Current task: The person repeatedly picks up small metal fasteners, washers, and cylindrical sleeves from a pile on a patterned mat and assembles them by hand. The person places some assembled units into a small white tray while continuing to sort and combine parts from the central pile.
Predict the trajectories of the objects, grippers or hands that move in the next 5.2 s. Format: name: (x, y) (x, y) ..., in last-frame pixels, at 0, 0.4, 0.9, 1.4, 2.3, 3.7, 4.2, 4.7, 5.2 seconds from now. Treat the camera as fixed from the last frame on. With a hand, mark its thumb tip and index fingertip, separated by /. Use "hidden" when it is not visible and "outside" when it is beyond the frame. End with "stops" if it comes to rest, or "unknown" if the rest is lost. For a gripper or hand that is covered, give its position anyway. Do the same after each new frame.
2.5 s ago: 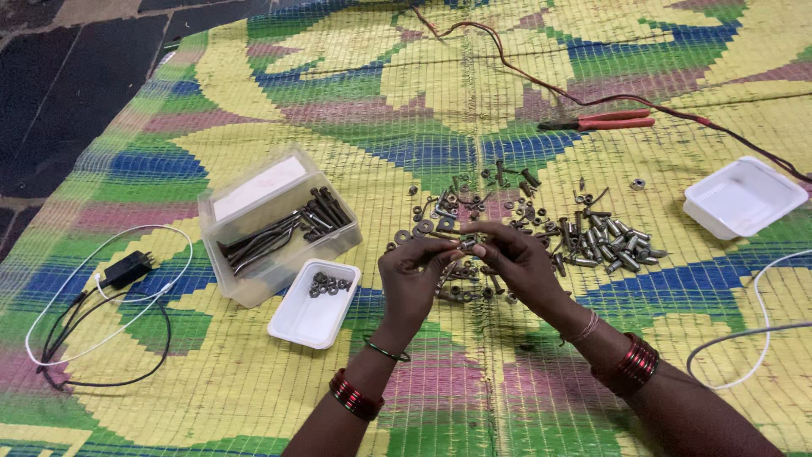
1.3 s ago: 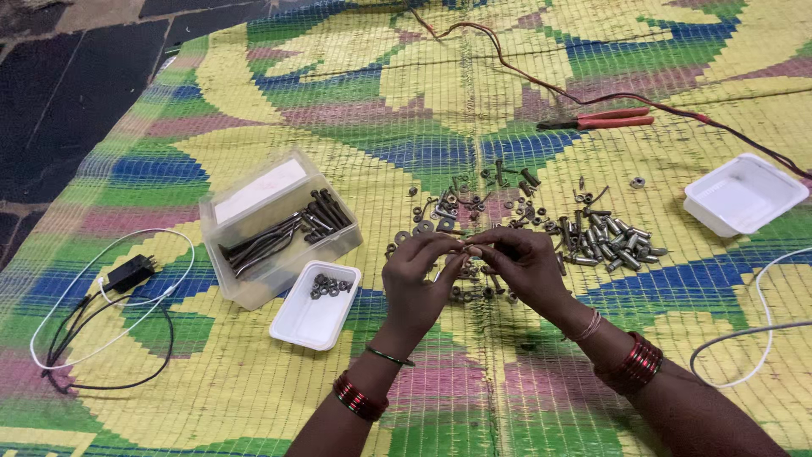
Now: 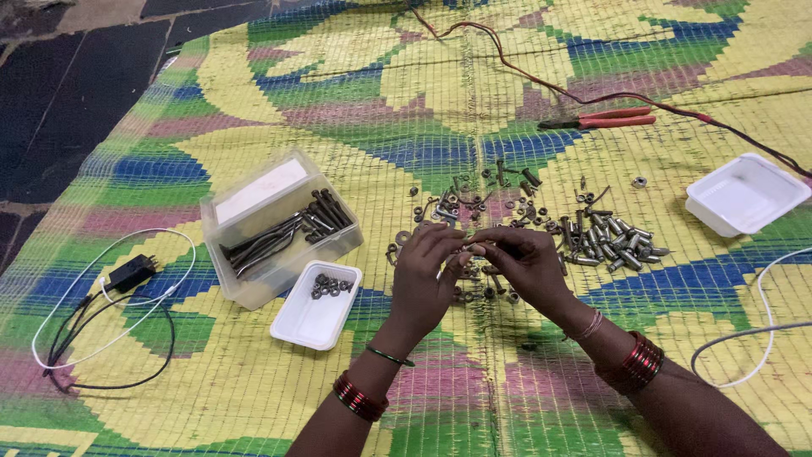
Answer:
thin metal screw: (463, 249) (463, 247) (464, 249) (465, 246) (465, 250) (407, 240) (412, 244) (418, 248) (424, 253)
small metal nut: hidden hidden hidden hidden hidden hidden hidden (494, 246) (478, 252)
left hand: (470, 253)/(465, 240) (468, 252)/(463, 239) (472, 255)/(465, 242) (459, 246)/(462, 242) (474, 257)/(465, 246) (404, 245)/(404, 242) (407, 266)/(401, 264) (399, 274)/(401, 273) (434, 256)/(431, 247)
right hand: (482, 249)/(473, 239) (482, 249)/(473, 239) (480, 249)/(471, 239) (484, 248)/(474, 239) (480, 248)/(472, 240) (508, 246)/(502, 243) (501, 241)/(493, 235) (502, 247)/(492, 241) (487, 251)/(477, 251)

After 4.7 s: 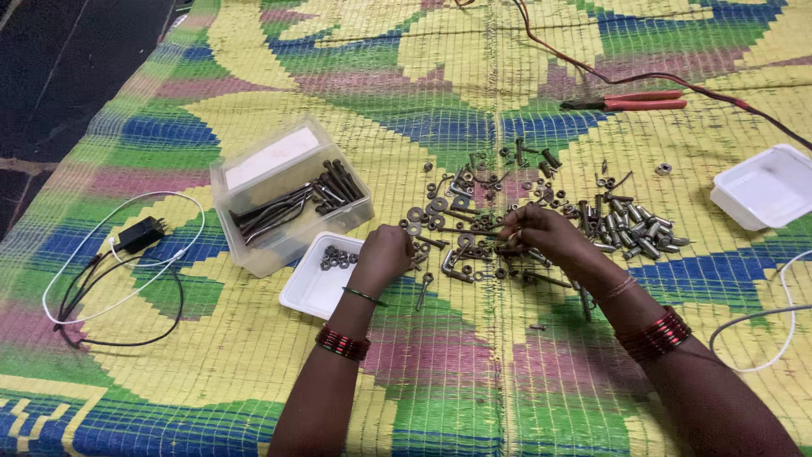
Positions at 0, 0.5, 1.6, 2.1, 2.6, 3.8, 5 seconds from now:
thin metal screw: (429, 231) (435, 235) (477, 232) stops
small metal nut: (506, 232) (490, 237) (493, 228) (493, 226) (492, 229) (497, 221) (492, 227)
left hand: (408, 257)/(410, 256) (445, 239)/(442, 230) (469, 236)/(470, 223) stops
right hand: (514, 233)/(504, 227) (499, 236)/(488, 236) (503, 229)/(494, 220) (501, 229)/(493, 220) (500, 232)/(495, 224) (505, 221)/(493, 227) (502, 229)/(492, 220)

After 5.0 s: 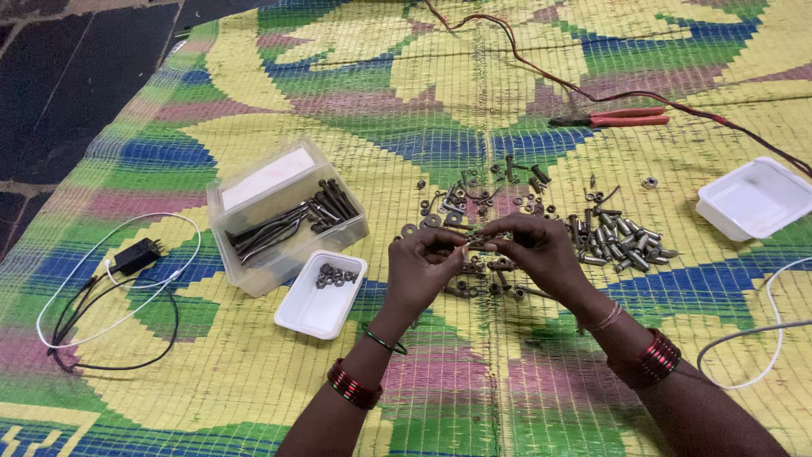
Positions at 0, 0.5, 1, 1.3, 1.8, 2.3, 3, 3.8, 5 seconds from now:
left hand: (463, 249)/(464, 241) (466, 250)/(466, 242) (463, 247)/(464, 240) (464, 248)/(464, 240) (467, 254)/(469, 243) (465, 250)/(467, 241) (456, 256)/(455, 246) (472, 260)/(472, 263) (467, 244)/(461, 256)
right hand: (493, 244)/(483, 234) (495, 241)/(487, 237) (493, 236)/(486, 245) (492, 243)/(483, 232) (499, 228)/(493, 247) (490, 248)/(483, 235) (478, 252)/(475, 248) (499, 251)/(484, 242) (501, 238)/(496, 232)

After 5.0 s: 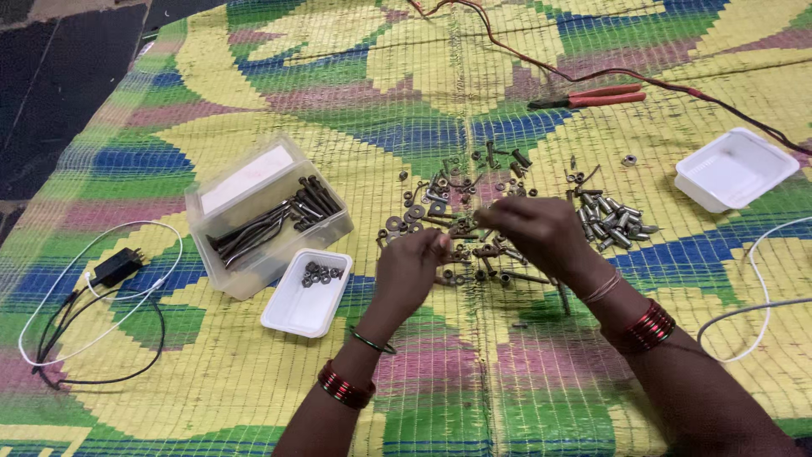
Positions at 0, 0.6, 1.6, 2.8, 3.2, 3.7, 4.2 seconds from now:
thin metal screw: (453, 234) (400, 212) (399, 213) (444, 240) stops
small metal washer: hidden hidden (473, 235) (455, 235) (462, 236) (460, 236) (466, 231)
left hand: (448, 234)/(445, 246) (397, 212)/(398, 218) (402, 215)/(398, 217) (446, 244)/(440, 238) stops
right hand: (482, 225)/(477, 220) (499, 222)/(497, 235) (481, 232)/(473, 230) (474, 235)/(457, 228) (470, 240)/(460, 232) (468, 242)/(456, 233) (482, 212)/(470, 235)

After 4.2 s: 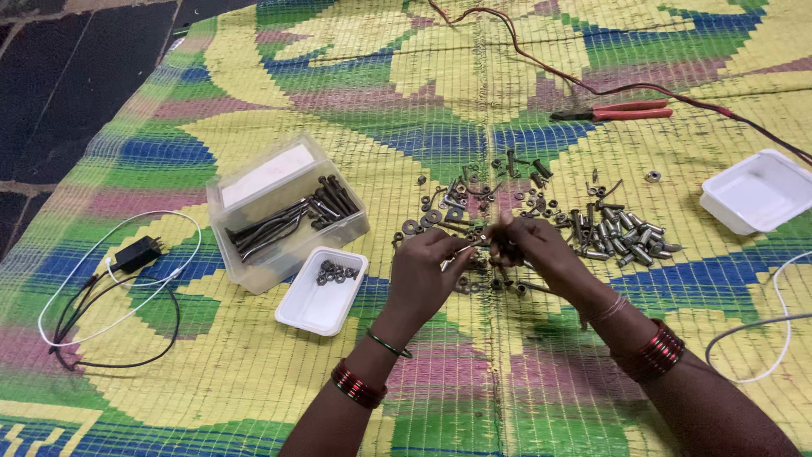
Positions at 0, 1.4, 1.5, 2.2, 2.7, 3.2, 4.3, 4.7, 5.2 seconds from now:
thin metal screw: (472, 245) (474, 246) (473, 248) (468, 248) (467, 250) (471, 244) (451, 236) stops
small metal washer: (487, 237) (481, 242) (479, 243) (474, 244) (472, 246) (479, 241) hidden hidden hidden
left hand: (473, 252)/(466, 245) (473, 255)/(467, 250) (472, 256)/(461, 254) (464, 250)/(460, 257) (458, 245)/(451, 264) (469, 248)/(461, 243) (448, 236)/(449, 254) stops
right hand: (505, 219)/(490, 242) (484, 245)/(475, 247) (485, 246)/(478, 252) (479, 252)/(472, 240) (490, 256)/(479, 242) (484, 246)/(480, 233) (600, 170)/(585, 185) (531, 228)/(523, 227) (558, 210)/(545, 200)

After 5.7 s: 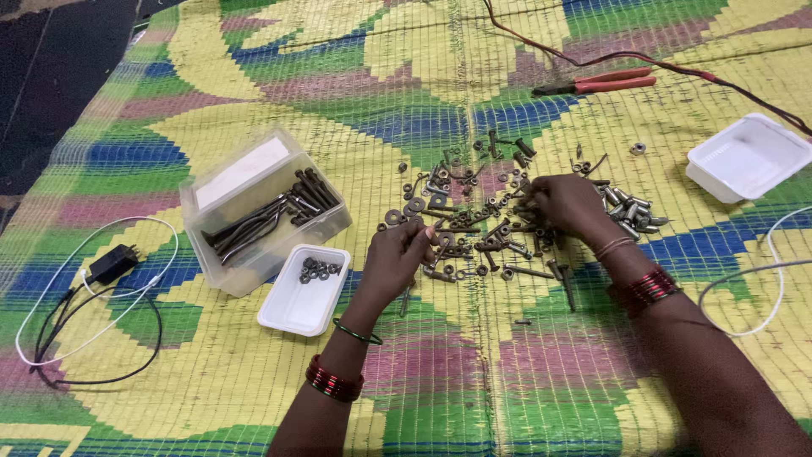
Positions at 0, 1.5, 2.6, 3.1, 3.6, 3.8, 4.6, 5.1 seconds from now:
thin metal screw: (435, 227) (443, 232) (443, 232) (443, 230) (443, 232) (454, 229) stops
small dark metal nut: hidden hidden hidden hidden (510, 218) (482, 210) (465, 225) (464, 224)
left hand: (430, 229)/(432, 244) (442, 234)/(435, 239) (442, 233)/(436, 242) (442, 235)/(436, 241) (442, 233)/(435, 240) (447, 235)/(444, 234) stops
right hand: (535, 195)/(528, 196) (557, 223)/(551, 223) (534, 215)/(536, 213) (522, 228)/(509, 228) (513, 220)/(509, 215) (491, 215)/(485, 202) (472, 233)/(464, 217) (471, 232)/(461, 214)

